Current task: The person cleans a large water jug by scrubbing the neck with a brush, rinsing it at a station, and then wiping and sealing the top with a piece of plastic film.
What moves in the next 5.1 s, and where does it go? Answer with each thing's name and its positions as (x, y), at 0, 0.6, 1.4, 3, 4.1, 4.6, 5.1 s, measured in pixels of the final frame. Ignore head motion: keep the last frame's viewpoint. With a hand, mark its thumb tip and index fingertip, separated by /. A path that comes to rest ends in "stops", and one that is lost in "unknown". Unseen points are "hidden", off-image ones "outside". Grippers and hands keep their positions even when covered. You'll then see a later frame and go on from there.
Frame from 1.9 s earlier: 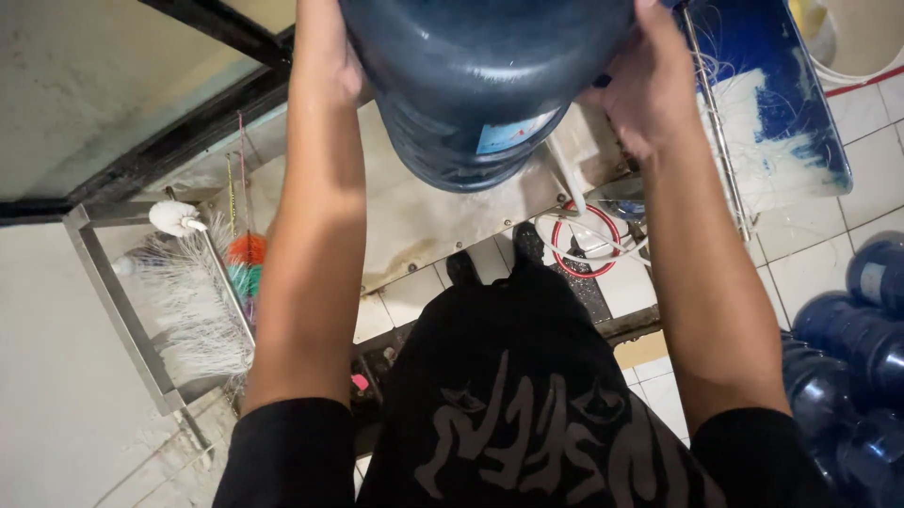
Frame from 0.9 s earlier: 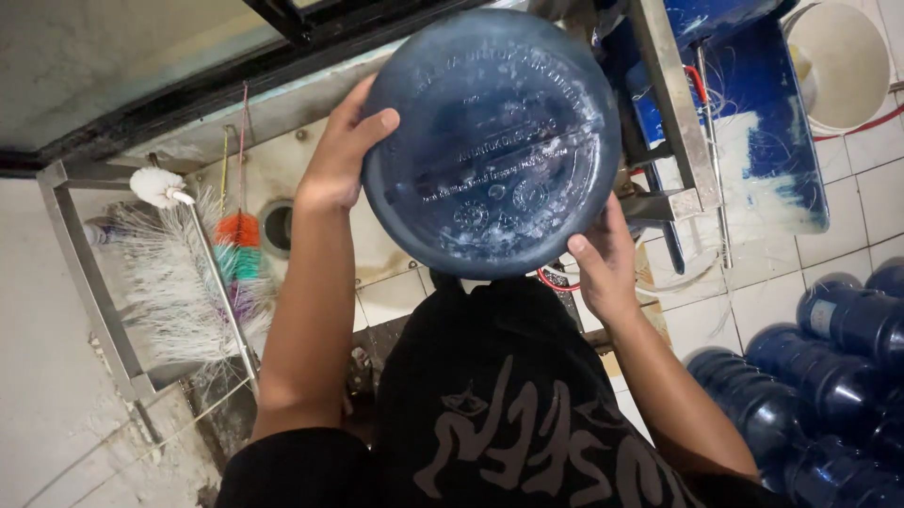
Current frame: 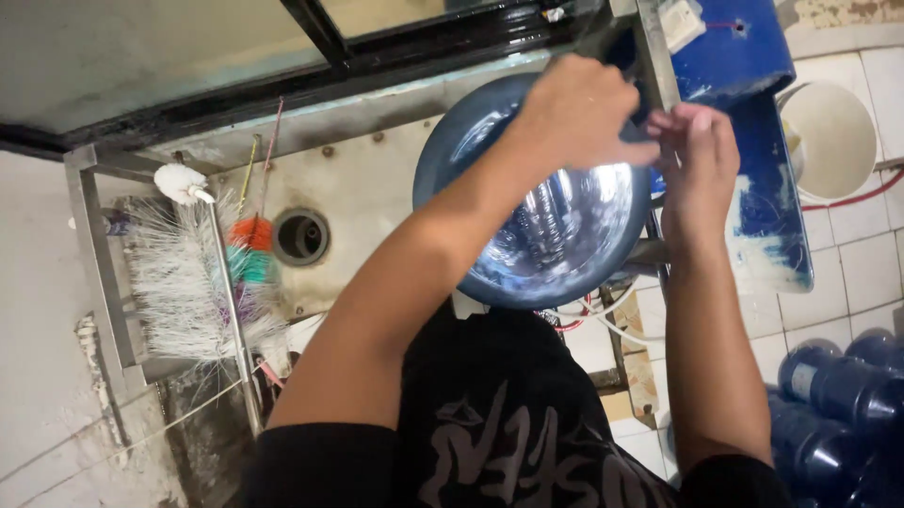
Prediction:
large blue plastic water jug: (531, 195) (531, 186) (481, 188) (521, 130) (601, 49) outside outside
left hand: (653, 156)/(607, 116) (645, 273)/(647, 265) (610, 112)/(563, 71) (408, 173)/(417, 132) unknown
right hand: (707, 116)/(682, 113) (608, 132)/(581, 97) (566, 265)/(572, 242) (656, 129)/(607, 115) (885, 41)/(817, 6) (634, 130)/outside (643, 108)/outside

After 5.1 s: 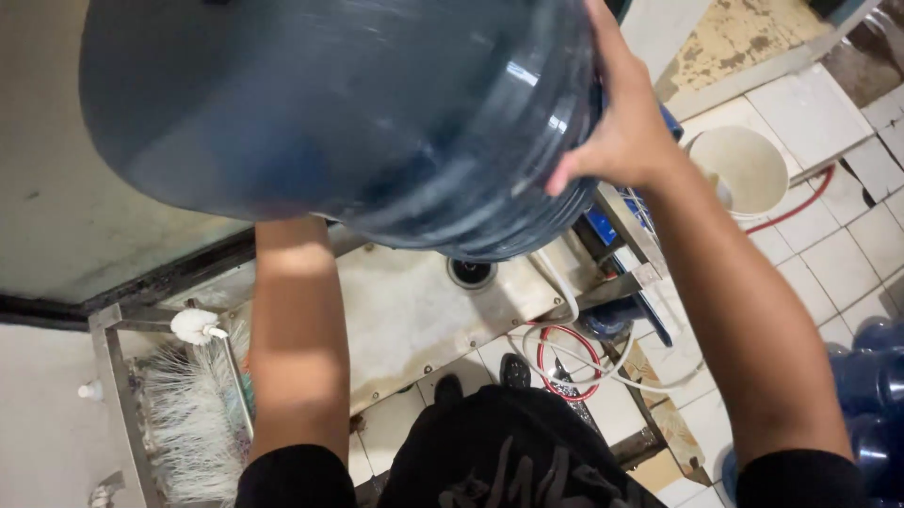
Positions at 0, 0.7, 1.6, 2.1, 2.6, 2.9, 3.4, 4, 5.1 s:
large blue plastic water jug: (388, 113) (516, 137) (716, 263) (735, 281) (702, 239) (665, 155) (585, 135) (459, 147) (474, 109)
right hand: (548, 186)/outside (656, 163)/(636, 73) (833, 258)/(808, 195) (890, 315)/(872, 246) unknown

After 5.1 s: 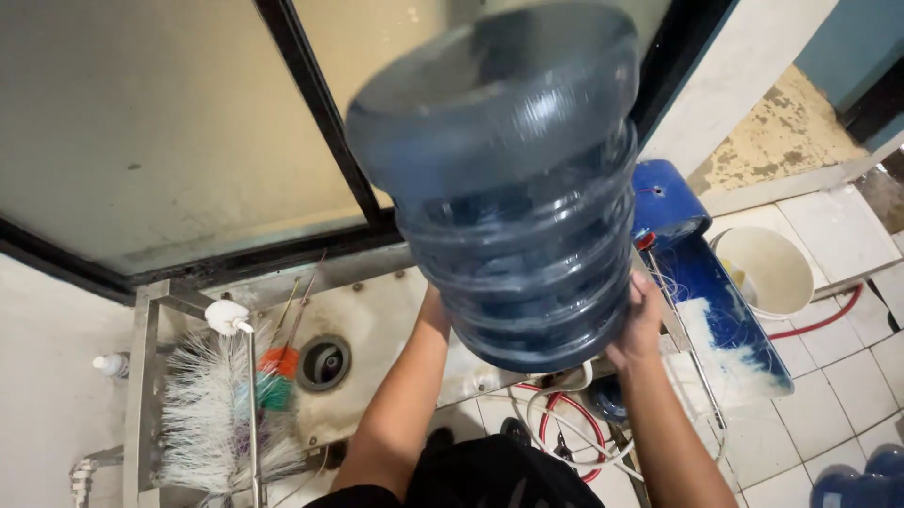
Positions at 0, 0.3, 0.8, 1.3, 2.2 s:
large blue plastic water jug: (508, 190) (523, 216) (494, 248) (469, 250) (424, 268)
left hand: (448, 225)/(468, 205) (448, 257)/(464, 243) (416, 289)/(444, 274) (422, 273)/(447, 264) (400, 271)/(425, 258)
right hand: (635, 273)/(606, 253) (625, 288)/(597, 272) (602, 311)/(601, 276) (588, 312)/(608, 262) (547, 359)/(549, 339)

